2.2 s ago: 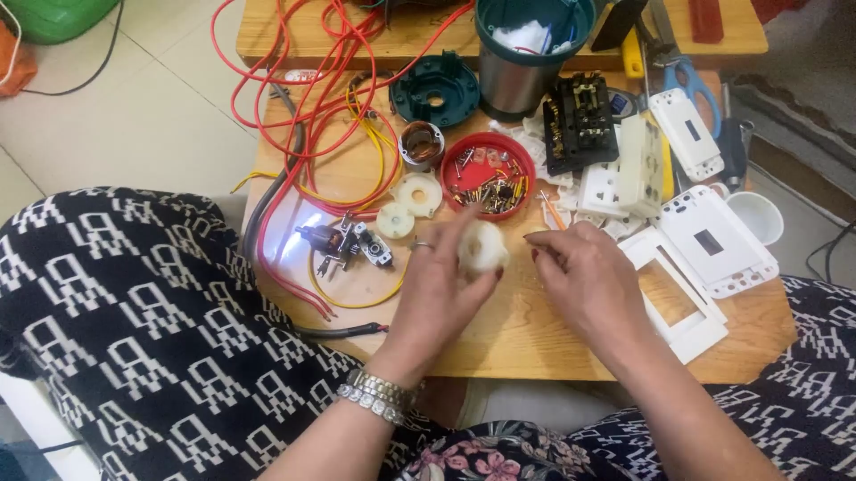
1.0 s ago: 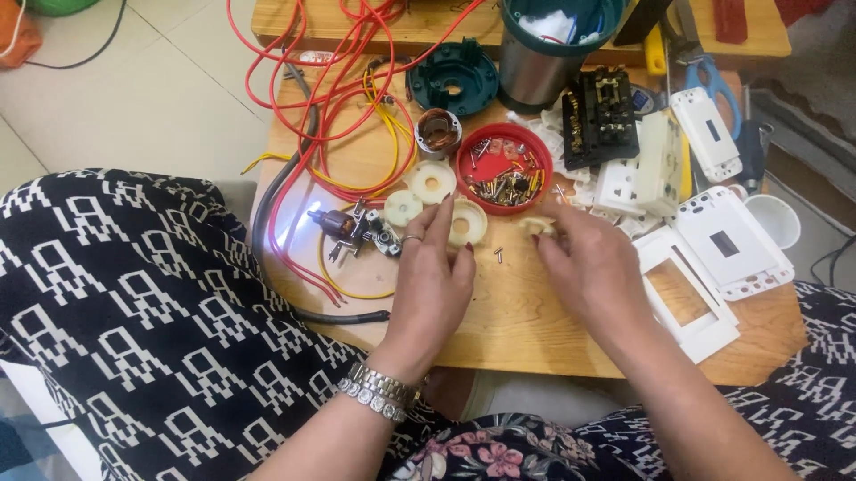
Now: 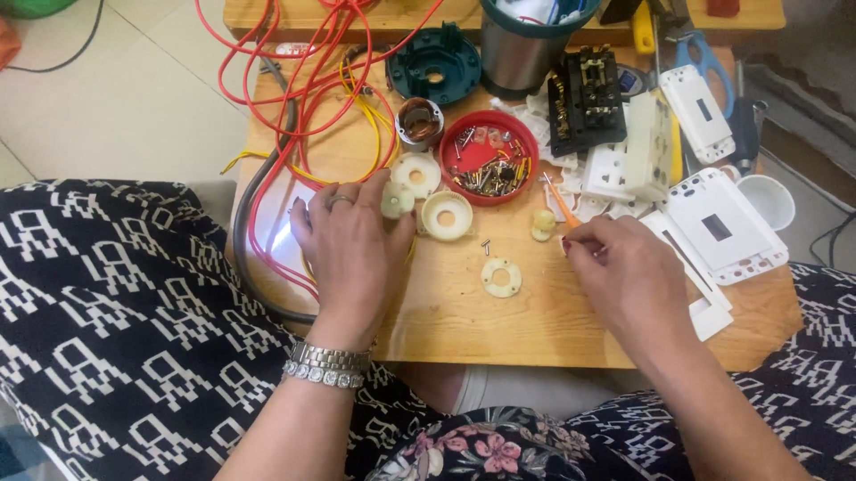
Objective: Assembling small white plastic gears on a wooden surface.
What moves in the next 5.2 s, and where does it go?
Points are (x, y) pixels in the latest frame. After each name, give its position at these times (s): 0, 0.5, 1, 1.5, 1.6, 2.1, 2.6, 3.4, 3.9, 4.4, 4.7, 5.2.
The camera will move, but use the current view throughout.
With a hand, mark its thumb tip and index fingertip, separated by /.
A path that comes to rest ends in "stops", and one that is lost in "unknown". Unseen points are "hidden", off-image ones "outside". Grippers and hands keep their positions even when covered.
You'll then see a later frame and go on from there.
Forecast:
white plastic gear carrier disc: (396, 200) (478, 257) (446, 251) (478, 255) (477, 254) (469, 261) (473, 262) (476, 260) (476, 250) stops
left hand: (408, 217)/(386, 173) (490, 287)/(481, 231) (453, 277)/(442, 209) (482, 284)/(474, 236) (485, 285)/(474, 235) (480, 289)/(469, 237) (480, 292)/(470, 237) (485, 288)/(469, 232) (485, 280)/(473, 231) (486, 281)/(484, 230) (481, 284)/(487, 232) (480, 286)/(486, 234)
right hand: (572, 250)/(573, 244) (509, 276)/(524, 256) (537, 253)/(537, 232) (506, 244)/(495, 234) (504, 243)/(495, 236) (496, 243)/(493, 239) (495, 242)/(496, 240) (508, 250)/(507, 246) (501, 253)/(498, 252) (496, 258)/(493, 257) (499, 257)/(491, 259) (493, 255)/(486, 257)

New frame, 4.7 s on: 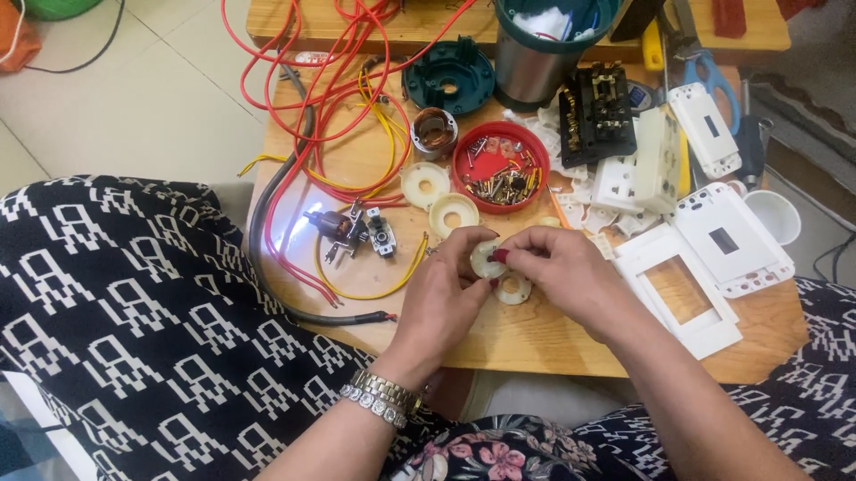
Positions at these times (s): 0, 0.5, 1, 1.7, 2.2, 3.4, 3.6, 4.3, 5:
white plastic gear carrier disc: (490, 259) (489, 259) (490, 257) (491, 256) (492, 252) (485, 249) (484, 253) (457, 234) (468, 234)
left hand: (489, 289)/(495, 238) (488, 291)/(495, 240) (491, 289)/(498, 238) (490, 287)/(501, 235) (501, 278)/(496, 229) (507, 276)/(479, 222) (506, 282)/(488, 229) (488, 251)/(450, 206) (489, 261)/(464, 202)
right hand: (507, 263)/(499, 264) (502, 260)/(494, 262) (506, 258)/(500, 262) (508, 256)/(508, 257) (525, 237)/(523, 233) (549, 226)/(544, 223) (558, 238)/(553, 229) (505, 258)/(511, 250) (511, 250)/(510, 248)

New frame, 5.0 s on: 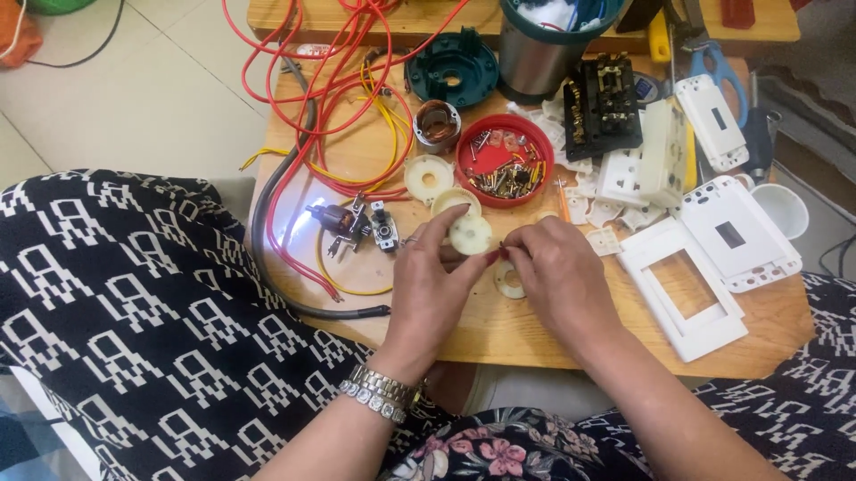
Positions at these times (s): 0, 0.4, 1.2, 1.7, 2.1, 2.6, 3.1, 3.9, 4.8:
white plastic gear carrier disc: (469, 234) (480, 244) (487, 250) (488, 249) (489, 251) (490, 250) (491, 248) (492, 248) (475, 247)
left hand: (491, 260)/(466, 201) (508, 264)/(479, 216) (492, 279)/(494, 220) (491, 278)/(500, 220) (496, 279)/(502, 224) (500, 277)/(502, 223) (509, 277)/(498, 226) (514, 276)/(493, 226) (503, 271)/(475, 220)
right hand: (513, 250)/(511, 248) (524, 246)/(520, 246) (510, 254)/(504, 259) (515, 253)/(509, 258) (515, 253)/(515, 259) (516, 249)/(511, 258) (519, 239)/(517, 249) (504, 238)/(503, 249) (541, 245)/(550, 226)

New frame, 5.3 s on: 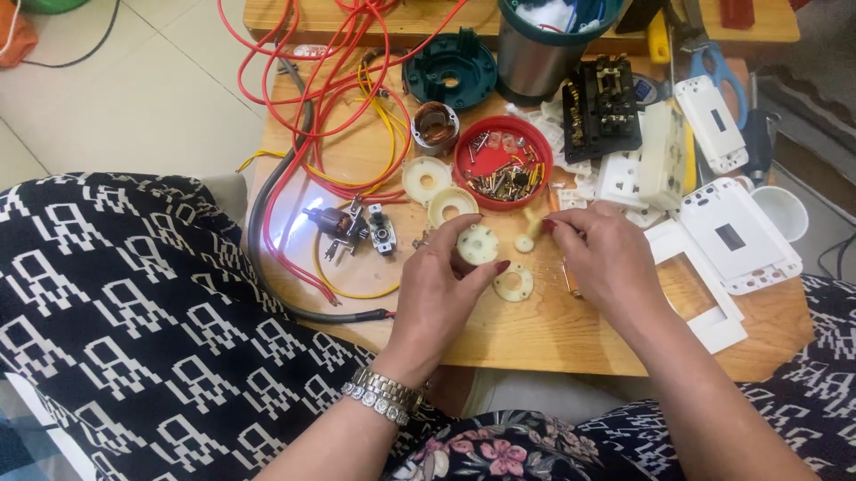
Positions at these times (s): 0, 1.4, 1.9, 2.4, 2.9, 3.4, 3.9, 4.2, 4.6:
white plastic gear carrier disc: (477, 244) (481, 246) (484, 243) (489, 246) stops
small white plastic gear: hidden (540, 227) (520, 250) (509, 261) (508, 260) (512, 254) stops
small white plastic gear: (534, 223) (515, 226) stops
left hand: (505, 267)/(476, 219) (499, 272)/(486, 208) (506, 266)/(480, 213) (500, 275)/(496, 220) (499, 275)/(504, 219) (502, 275)/(508, 218) (511, 275)/(502, 217) (512, 271)/(492, 217) (507, 277)/(493, 223)
right hand: (559, 229)/(549, 222) (551, 234)/(551, 218) (535, 256)/(530, 241) (530, 265)/(520, 257) (527, 262)/(517, 254) (528, 263)/(538, 245) (523, 258)/(515, 233) (534, 236)/(519, 239) (513, 254)/(507, 266)

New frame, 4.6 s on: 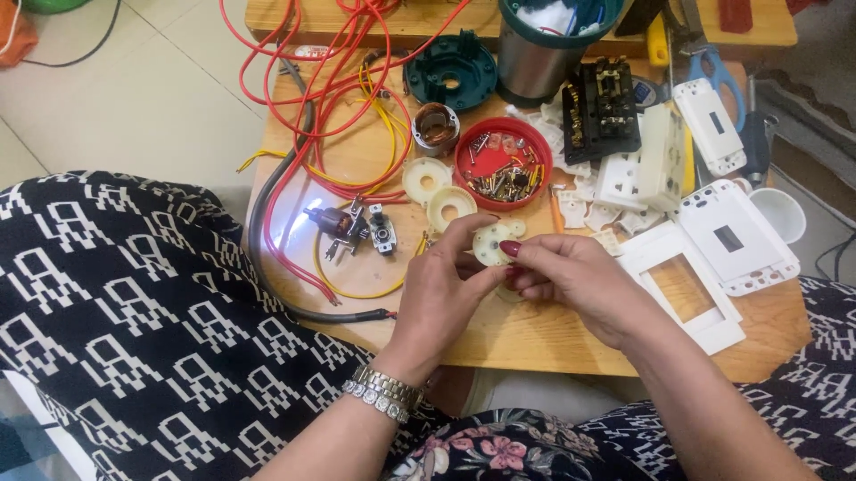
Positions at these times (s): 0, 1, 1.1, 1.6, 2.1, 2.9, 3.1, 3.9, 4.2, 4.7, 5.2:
small white plastic gear: hidden hidden hidden (521, 249) (520, 246) (498, 231) stops
small white plastic gear: (516, 228) (516, 228) (516, 228) (516, 228) (516, 228) hidden hidden hidden (516, 229) (520, 234) (493, 245)
left hand: (507, 277)/(493, 223) (509, 271)/(485, 221) (510, 269)/(485, 218) (501, 274)/(482, 224) (492, 266)/(477, 213) (500, 270)/(478, 224) (496, 274)/(478, 225) (494, 274)/(483, 227) (495, 272)/(482, 226) (494, 274)/(480, 217) (495, 273)/(477, 226)
right hand: (513, 254)/(507, 266) (513, 243)/(504, 261) (514, 244)/(504, 262) (531, 252)/(537, 241) (529, 257)/(534, 243) (503, 242)/(516, 230) (502, 242)/(515, 229) (500, 242)/(513, 231) (524, 230)/(528, 217) (528, 248)/(526, 224) (498, 238)/(512, 220)

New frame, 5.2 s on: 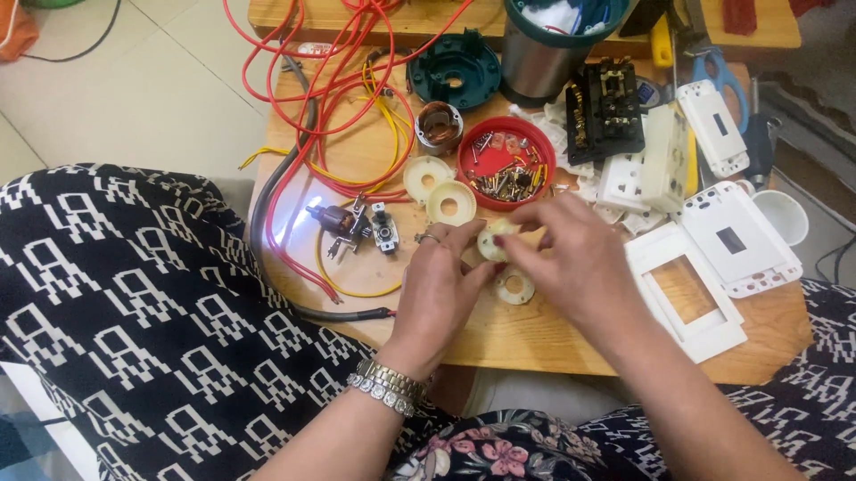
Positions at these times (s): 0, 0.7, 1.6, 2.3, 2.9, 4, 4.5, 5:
white plastic gear carrier disc: (495, 243) (496, 247) (501, 237) (501, 234) (503, 232) (502, 238) (501, 231) (507, 230)
left hand: (498, 271)/(481, 224) (492, 269)/(483, 225) (489, 269)/(481, 224) (485, 266)/(482, 227) (486, 253)/(480, 225) (503, 259)/(502, 212) (500, 257)/(492, 201) (475, 217)/(445, 176)
right hand: (502, 236)/(515, 218) (487, 255)/(499, 237) (490, 247)/(502, 237) (497, 250)/(504, 230) (548, 244)/(538, 223) (538, 249)/(524, 218) (533, 251)/(527, 224) (538, 225)/(542, 196)

